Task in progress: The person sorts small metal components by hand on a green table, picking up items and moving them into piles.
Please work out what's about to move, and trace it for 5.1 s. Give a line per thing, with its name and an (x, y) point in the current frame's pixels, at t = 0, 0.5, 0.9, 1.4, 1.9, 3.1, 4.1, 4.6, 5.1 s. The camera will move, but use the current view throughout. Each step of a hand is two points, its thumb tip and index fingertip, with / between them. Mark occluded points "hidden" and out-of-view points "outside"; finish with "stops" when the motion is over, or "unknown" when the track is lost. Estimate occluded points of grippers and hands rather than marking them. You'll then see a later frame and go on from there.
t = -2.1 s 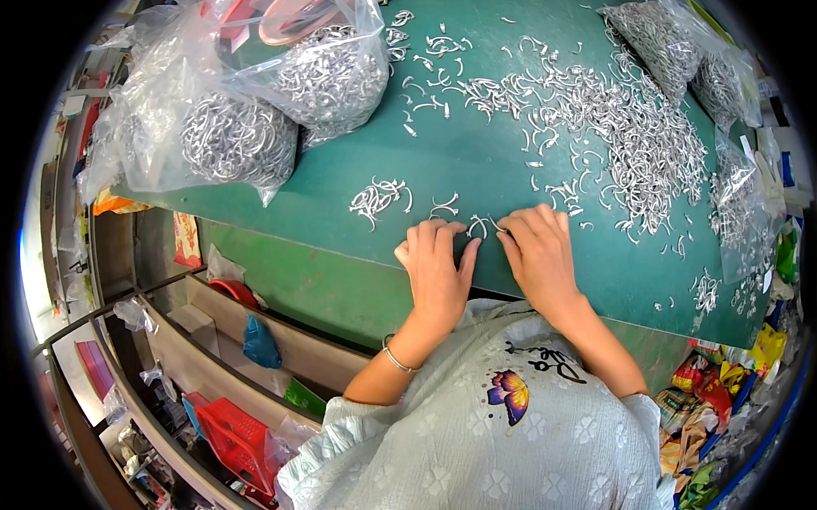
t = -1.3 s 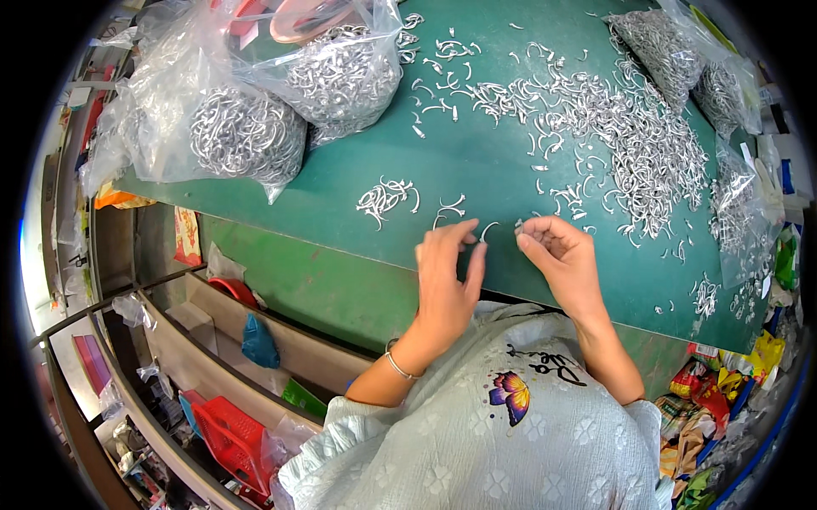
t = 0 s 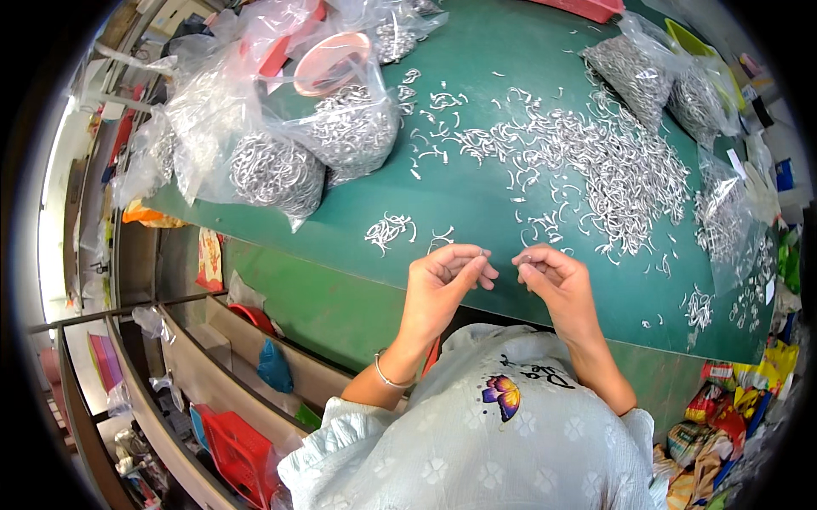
curved silver metal piece: (525, 259) (546, 262) hidden hidden hidden hidden hidden hidden hidden
curved silver metal piece: (486, 252) (518, 263) (507, 268) (513, 278) hidden hidden hidden hidden hidden
left hand: (481, 260)/(488, 254) (515, 265)/(520, 266) (505, 263)/(509, 265) (509, 283)/(517, 285) (470, 271)/(461, 259) (526, 291)/(526, 273) (541, 263)/(540, 259) (561, 184)/(568, 184) (540, 272)/(538, 266)
right hand: (521, 268)/(514, 261) (551, 265)/(543, 271) (582, 70)/(578, 76) (532, 263)/(527, 251) (533, 262)/(537, 247) (529, 277)/(525, 272) (589, 242)/(593, 237) (603, 246)/(600, 230) (579, 270)/(576, 253)

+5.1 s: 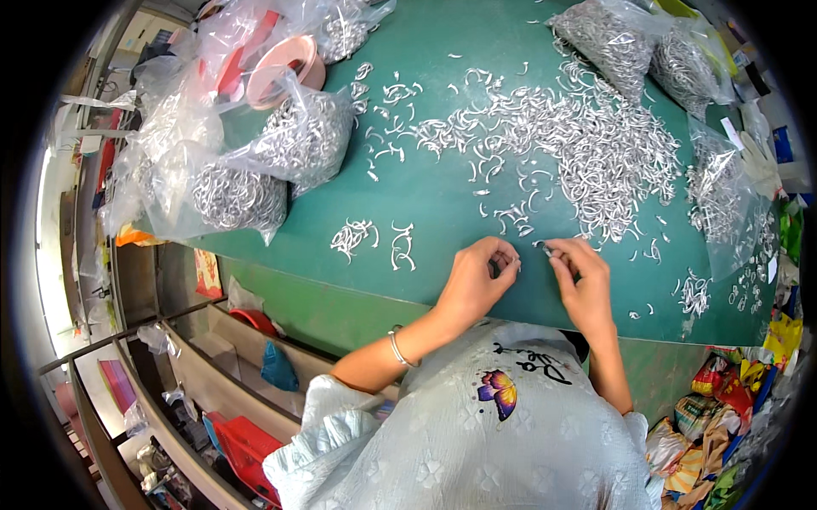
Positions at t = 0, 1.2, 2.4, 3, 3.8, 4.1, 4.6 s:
left hand: (513, 265)/(511, 259) (545, 302)/(543, 283) (544, 308)/(554, 284) (531, 265)/(535, 256) (529, 271)/(540, 255) (523, 272)/(531, 252) (516, 270)/(525, 254)
right hand: (556, 260)/(550, 242) (594, 262)/(600, 251) (573, 260)/(579, 252) (584, 254)/(592, 250) (578, 253)/(586, 237) (576, 258)/(583, 245) (587, 270)/(597, 262)

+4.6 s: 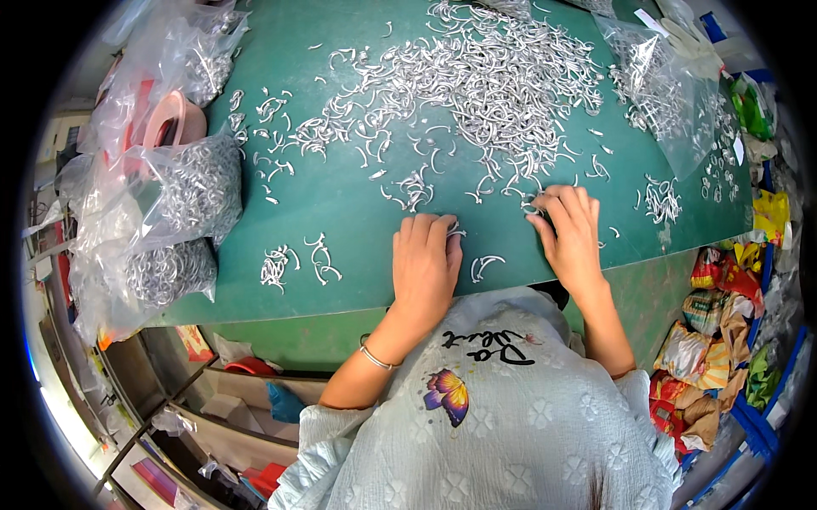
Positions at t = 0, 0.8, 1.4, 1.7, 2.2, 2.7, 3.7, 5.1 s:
small bunch of long curved metal pieces: (484, 266) (484, 266) (484, 266) (482, 266) (526, 239) (560, 216) hidden hidden
small bunch of curved metal pieces: (456, 231) (455, 230) (445, 237) (411, 247) (379, 255) (370, 259) stops
left hand: (451, 239)/(452, 220) (449, 237)/(448, 220) (446, 244)/(443, 228) (416, 253)/(414, 233) (378, 261)/(376, 245) (456, 263)/(472, 237) (571, 221)/(580, 209) (523, 189)/(532, 172)
right hand: (530, 214)/(537, 202) (478, 234)/(480, 223) (533, 212)/(536, 205) (491, 264)/(492, 241) (526, 233)/(539, 223) (596, 243)/(609, 223) (573, 247)/(582, 241) (652, 202)/(661, 203)

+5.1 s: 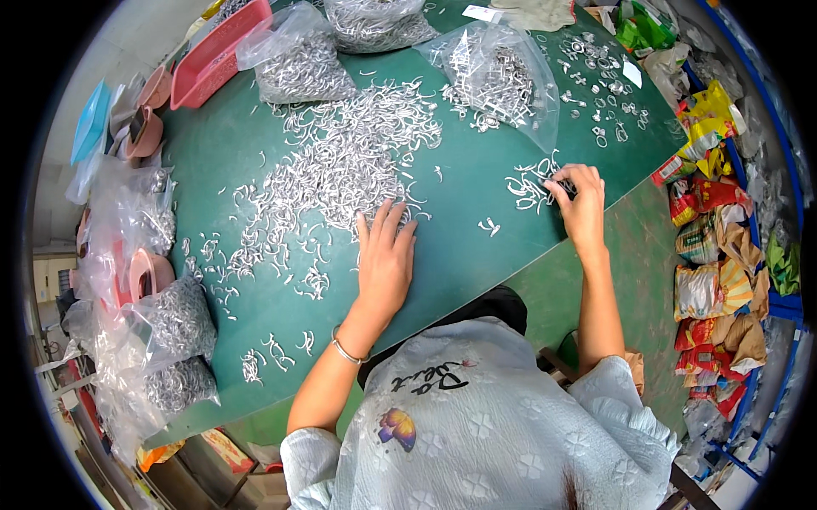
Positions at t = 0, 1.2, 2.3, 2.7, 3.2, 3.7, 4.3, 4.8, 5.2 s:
cluster of silver metal pieces: hidden hidden hidden (399, 292) (361, 301) (355, 314) (351, 323) (370, 302) hidden
left hand: (411, 241)/(412, 223) (367, 256)/(369, 234) (411, 288)/(406, 273) (390, 308)/(390, 295) (359, 309)/(354, 296) (351, 329)/(346, 318) (348, 329)/(345, 317) (367, 311)/(362, 296) (376, 303)/(371, 284)
right hand: (548, 185)/(556, 181) (436, 218)/(435, 208) (411, 232)/(415, 226) (397, 239)/(396, 232) (412, 285)/(410, 275) (364, 287)/(359, 273) (415, 293)/(409, 281) (386, 226)/(387, 217) (413, 267)/(413, 254)

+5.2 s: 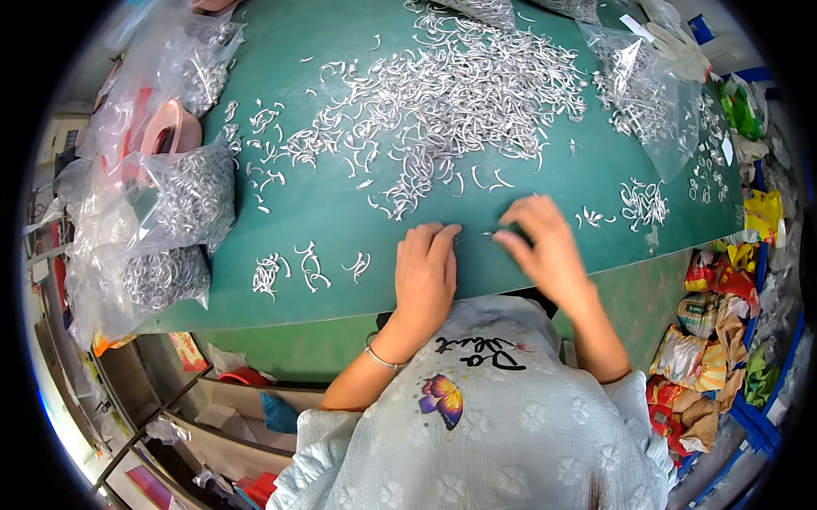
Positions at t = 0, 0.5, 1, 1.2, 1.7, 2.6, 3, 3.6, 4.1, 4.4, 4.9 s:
left hand: (450, 247)/(456, 225) (473, 256)/(485, 230) (479, 264)/(483, 248) (464, 263)/(471, 250) (447, 276)/(463, 255) (437, 281)/(448, 262) (436, 280)/(444, 265) (452, 276)/(451, 241) (454, 277)/(447, 249) (457, 278)/(453, 254) (451, 275)/(444, 266)
right hand: (508, 225)/(514, 212) (522, 220)/(526, 210) (508, 201)/(512, 192) (539, 227)/(538, 218) (516, 157)/(519, 163) (482, 249)/(472, 220) (504, 218)/(508, 205) (467, 254)/(462, 240) (462, 255)/(458, 245) (442, 199)/(431, 189) (433, 217)/(427, 205)

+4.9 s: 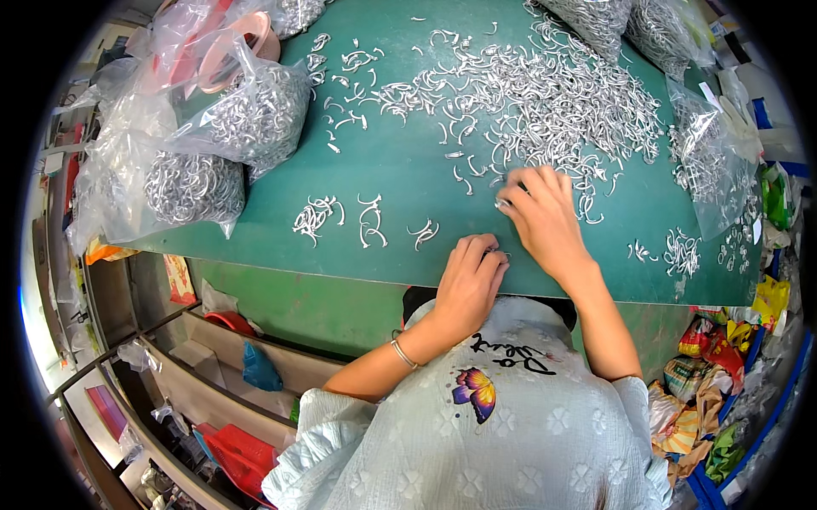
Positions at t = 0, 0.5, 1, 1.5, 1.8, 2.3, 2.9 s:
left hand: (503, 269)/(502, 257) (497, 269)/(500, 246) (509, 275)/(506, 229) (504, 254)/(510, 239) (424, 238)/(425, 229) (462, 245)/(465, 227) (516, 267)/(527, 247)
right hand: (504, 208)/(504, 195) (555, 216)/(555, 208) (555, 227)/(560, 217) (539, 239)/(543, 236) (514, 251)/(517, 243) (528, 251)/(526, 236) (631, 253)/(635, 246)

